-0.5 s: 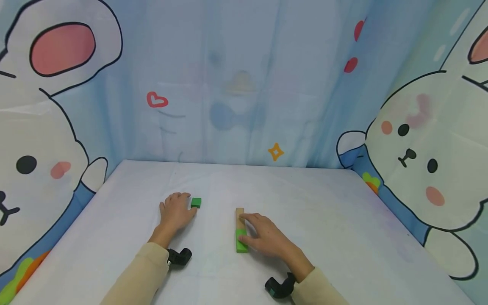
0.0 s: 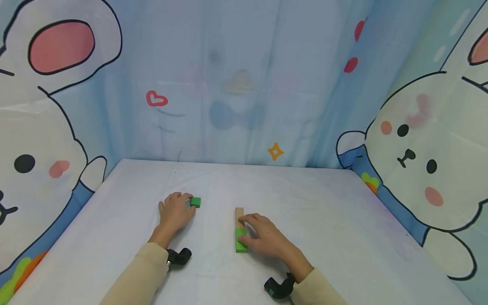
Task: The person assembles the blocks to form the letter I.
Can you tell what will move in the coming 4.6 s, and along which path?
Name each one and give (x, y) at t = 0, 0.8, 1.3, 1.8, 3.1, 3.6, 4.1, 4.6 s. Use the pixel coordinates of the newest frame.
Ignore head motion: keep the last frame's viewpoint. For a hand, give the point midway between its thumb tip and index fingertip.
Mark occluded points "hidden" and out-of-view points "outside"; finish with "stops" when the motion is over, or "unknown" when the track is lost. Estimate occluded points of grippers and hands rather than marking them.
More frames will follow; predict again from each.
small green cube block: (195, 202) (198, 200) (201, 196) (209, 196) (225, 197) (228, 196) (234, 195) (239, 197)
left hand: (208, 200) (210, 197) (214, 195) (222, 195) (236, 196) (240, 195) (246, 194) (251, 195)

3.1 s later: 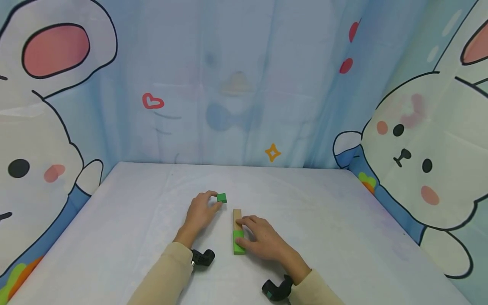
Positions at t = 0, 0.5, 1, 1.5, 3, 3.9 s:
small green cube block: (222, 198) (225, 198) (232, 197) (237, 199) stops
left hand: (234, 197) (237, 196) (244, 196) (248, 196) (247, 199) (243, 201)

